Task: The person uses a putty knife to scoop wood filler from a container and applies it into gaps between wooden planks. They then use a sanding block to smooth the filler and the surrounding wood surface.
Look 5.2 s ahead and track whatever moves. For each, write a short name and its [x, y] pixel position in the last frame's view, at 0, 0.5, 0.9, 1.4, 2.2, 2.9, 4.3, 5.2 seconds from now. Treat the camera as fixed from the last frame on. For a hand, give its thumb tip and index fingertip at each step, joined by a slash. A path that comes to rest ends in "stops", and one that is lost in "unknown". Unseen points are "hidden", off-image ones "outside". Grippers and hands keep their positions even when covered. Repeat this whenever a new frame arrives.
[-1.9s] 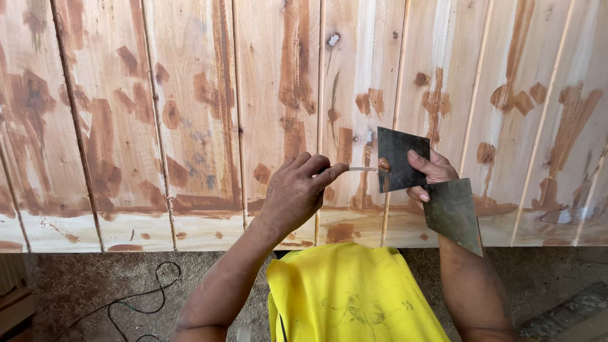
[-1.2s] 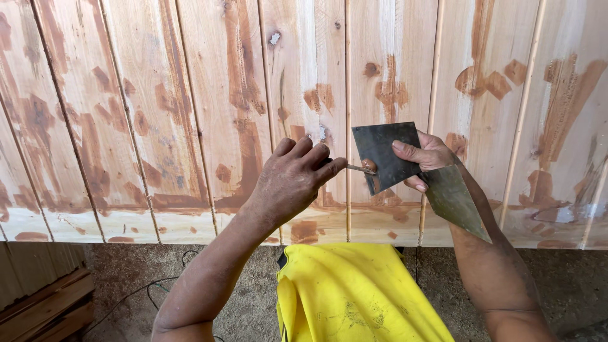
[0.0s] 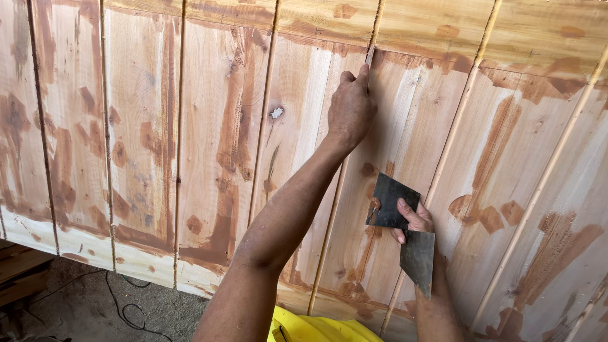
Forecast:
small knife with black-and-white handle: [368, 63] [367, 63] [366, 58] [371, 45] [361, 199] outside outside [312, 331]
dark square metal scraper with filler blob: [391, 202] [392, 200] [389, 204] [383, 201] [404, 244] outside outside outside
gray-green square metal scraper: [418, 259] [420, 258] [416, 264] [409, 256] [426, 301] outside outside outside
left hand: [360, 94]/[363, 66] [370, 84]/[365, 74] [364, 86]/[360, 60] [372, 68]/[367, 55] [343, 213]/[361, 199] outside outside outside/[311, 328]
right hand: [401, 200]/[396, 196] [403, 198]/[396, 195] [401, 201]/[394, 197] [398, 194]/[390, 190] [419, 239]/[404, 234] outside outside outside

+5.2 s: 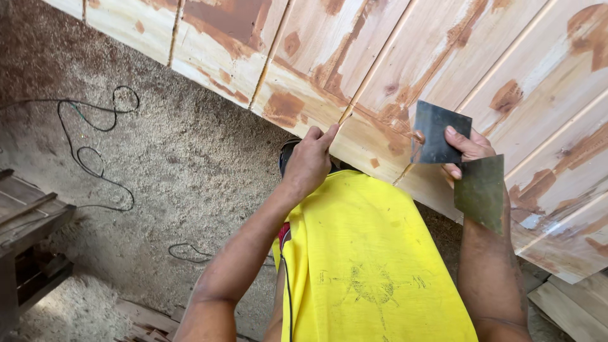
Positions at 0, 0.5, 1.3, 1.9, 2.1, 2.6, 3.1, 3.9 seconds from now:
small knife with black-and-white handle: [339, 124] [339, 109] [327, 115] [269, 97] [242, 79] [252, 78] [255, 71] [258, 77]
dark square metal scraper with filler blob: [441, 134] [441, 137] [441, 140] [438, 127] [428, 125] [416, 111] [412, 113] [411, 104]
gray-green square metal scraper: [481, 191] [486, 194] [486, 198] [490, 188] [482, 184] [470, 170] [466, 169] [467, 161]
left hand: [325, 146]/[338, 122] [335, 137]/[336, 111] [328, 146]/[328, 118] [275, 124]/[278, 97] [251, 100]/[251, 70] [267, 103]/[263, 77] [268, 88]/[271, 67] [271, 98]/[273, 82]
right hand: [449, 129]/[442, 130] [453, 133]/[445, 136] [454, 135]/[444, 136] [449, 122]/[436, 120] [439, 118]/[426, 115] [426, 104]/[414, 102] [423, 104]/[413, 99] [420, 96]/[409, 93]

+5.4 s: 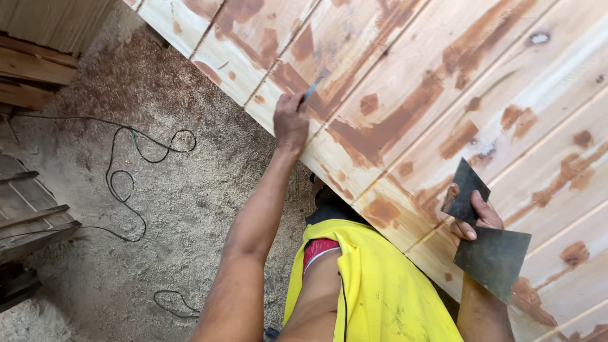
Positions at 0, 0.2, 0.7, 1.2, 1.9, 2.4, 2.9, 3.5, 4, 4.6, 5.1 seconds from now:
small knife with black-and-white handle: [309, 92] [347, 76] [331, 63] stops
dark square metal scraper with filler blob: [466, 193] [454, 195] [460, 166] [447, 160] [404, 151] [389, 164] [402, 142] [425, 144] [467, 164] [536, 139] [534, 175]
gray-green square metal scraper: [493, 260] [471, 261] [442, 223] [354, 140] [333, 97] [340, 108] [344, 159] [397, 122] [402, 113] [484, 143] outside
left hand: [304, 101]/[306, 96] [337, 86]/[337, 76] [383, 234]/[406, 209] [346, 149]/[354, 139] [333, 104]/[335, 90] [336, 114]/[346, 111] [323, 152]/[347, 164] [364, 128]/[392, 120] [371, 123]/[416, 125] [462, 127]/[482, 144] outside
right hand: [482, 193]/[460, 189] [467, 197]/[451, 190] [472, 173]/[441, 199] [458, 163]/[448, 155] [415, 153]/[415, 145] [404, 160]/[404, 154] [418, 140]/[423, 133] [444, 144]/[441, 138] [480, 163]/[475, 153] [556, 142]/[549, 139] [543, 181]/[538, 180]

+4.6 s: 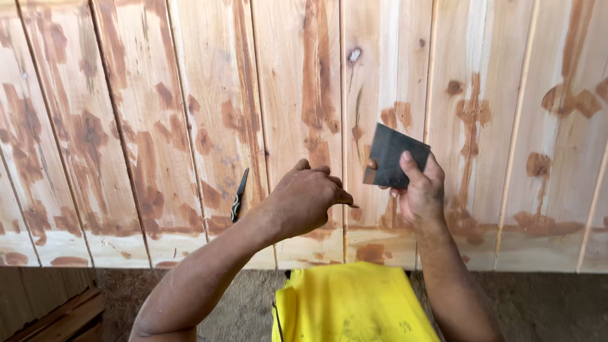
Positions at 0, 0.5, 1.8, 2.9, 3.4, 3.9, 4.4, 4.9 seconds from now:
dark square metal scraper with filler blob: [395, 158] [451, 154] [456, 153] [449, 153] [450, 151] [454, 146] stops
gray-green square metal scraper: [348, 202] outside outside [378, 77] [383, 114] [385, 114] [393, 123] [389, 140]
left hand: [318, 206]/[349, 202] outside outside [368, 99]/[390, 98] [377, 135]/[392, 133] [372, 139]/[388, 137] [376, 149]/[388, 147] [377, 165]/[391, 161]
right hand: [408, 153]/[407, 147] [461, 155]/[460, 154] [467, 154]/[461, 157] [458, 155]/[457, 159] [459, 151]/[458, 157] [461, 148]/[458, 153] [464, 147]/[463, 150] [468, 147]/[462, 151]

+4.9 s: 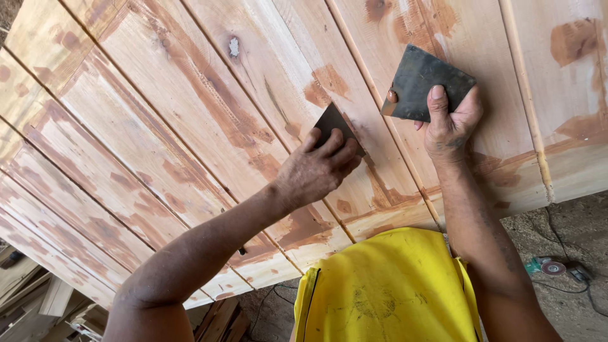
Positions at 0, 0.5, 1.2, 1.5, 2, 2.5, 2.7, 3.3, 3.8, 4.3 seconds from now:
dark square metal scraper with filler blob: [427, 85] [426, 76] [426, 82] [424, 72] [424, 79] [428, 71] [412, 80] [414, 34] [407, 14] [400, 5]
gray-green square metal scraper: [335, 131] [330, 141] [279, 49] [257, 14] outside [280, 29] [318, 98] [236, 39] outside outside
left hand: [336, 173]/[352, 156] [334, 177]/[345, 160] [285, 93]/[307, 82] [263, 62]/[290, 53] [228, 18]/[259, 15] [280, 59]/[290, 32] [298, 121]/[329, 93] [236, 65]/[277, 50] outside outside
right hand: [437, 88]/[440, 84] [436, 79]/[439, 74] [434, 80]/[438, 77] [434, 79]/[436, 79] [435, 81]/[438, 81] [441, 76]/[445, 73] [423, 76]/[427, 66] [426, 39]/[433, 30] [415, 15]/[423, 19] [409, 12]/[417, 18]

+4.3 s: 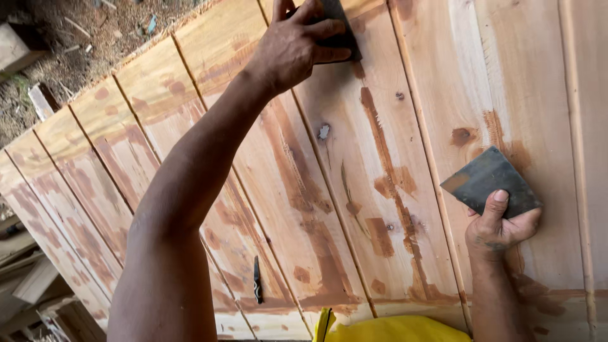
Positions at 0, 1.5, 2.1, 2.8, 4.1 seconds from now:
dark square metal scraper with filler blob: [489, 184] [487, 206] [495, 192] [422, 326] [458, 218]
gray-green square metal scraper: [332, 30] [347, 101] [378, 131] outside [317, 166]
left hand: [312, 58]/[346, 67] [326, 100]/[356, 92] [384, 150]/[402, 136] outside [314, 177]/[335, 164]
right hand: [498, 197]/[501, 196] [497, 207]/[501, 200] [507, 202]/[511, 196] [434, 337]/[422, 314] [469, 220]/[475, 210]

